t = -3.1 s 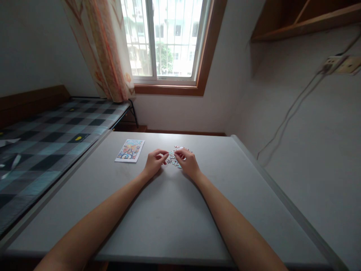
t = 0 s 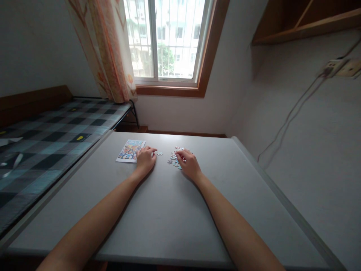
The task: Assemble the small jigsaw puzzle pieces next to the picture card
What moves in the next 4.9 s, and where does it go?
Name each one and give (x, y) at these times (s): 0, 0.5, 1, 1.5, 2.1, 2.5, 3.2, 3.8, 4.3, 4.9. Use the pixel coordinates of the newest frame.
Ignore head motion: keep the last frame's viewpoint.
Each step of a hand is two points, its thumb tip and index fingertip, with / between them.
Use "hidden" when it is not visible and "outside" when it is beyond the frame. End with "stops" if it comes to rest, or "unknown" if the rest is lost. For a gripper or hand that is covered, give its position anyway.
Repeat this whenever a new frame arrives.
pale blue jigsaw piece: (160, 154) (158, 151) (155, 149) (152, 147) stops
left hand: (154, 154)/(158, 152) (166, 159)/(163, 157) (160, 155)/(155, 148) (160, 155)/(154, 145) (160, 155)/(155, 147) (160, 155)/(156, 146) (172, 164)/(168, 170) (172, 164)/(168, 168) (174, 159)/(173, 153) (171, 156)/(170, 154)

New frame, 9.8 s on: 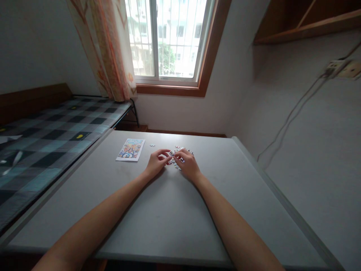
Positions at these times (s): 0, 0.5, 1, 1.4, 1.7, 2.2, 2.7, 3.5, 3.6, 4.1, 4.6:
right hand: (175, 157)/(174, 159) (174, 157)/(174, 159) (174, 157)/(173, 159) (174, 157)/(173, 159) (175, 156)/(173, 155) (175, 157)/(171, 152) (175, 157)/(172, 154) stops

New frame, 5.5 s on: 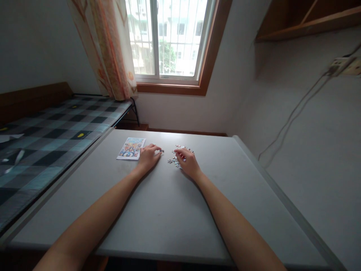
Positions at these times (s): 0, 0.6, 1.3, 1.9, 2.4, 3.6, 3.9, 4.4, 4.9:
dark multicolored jigsaw piece: (162, 151) hidden hidden (158, 144) stops
left hand: (161, 152)/(162, 151) (167, 158)/(162, 153) (167, 153)/(161, 145) (162, 152)/(154, 145) (160, 151)/(152, 143) (163, 153)/(158, 144) (160, 151)/(152, 142) (160, 151)/(152, 143) (165, 154)/(158, 144)

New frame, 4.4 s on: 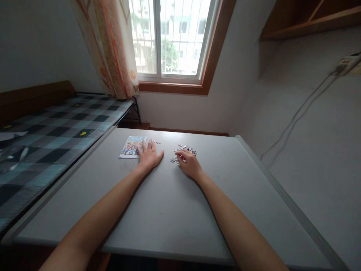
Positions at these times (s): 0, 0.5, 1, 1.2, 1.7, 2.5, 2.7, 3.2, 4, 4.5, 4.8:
left hand: (163, 151)/(154, 142) (168, 153)/(161, 143) stops

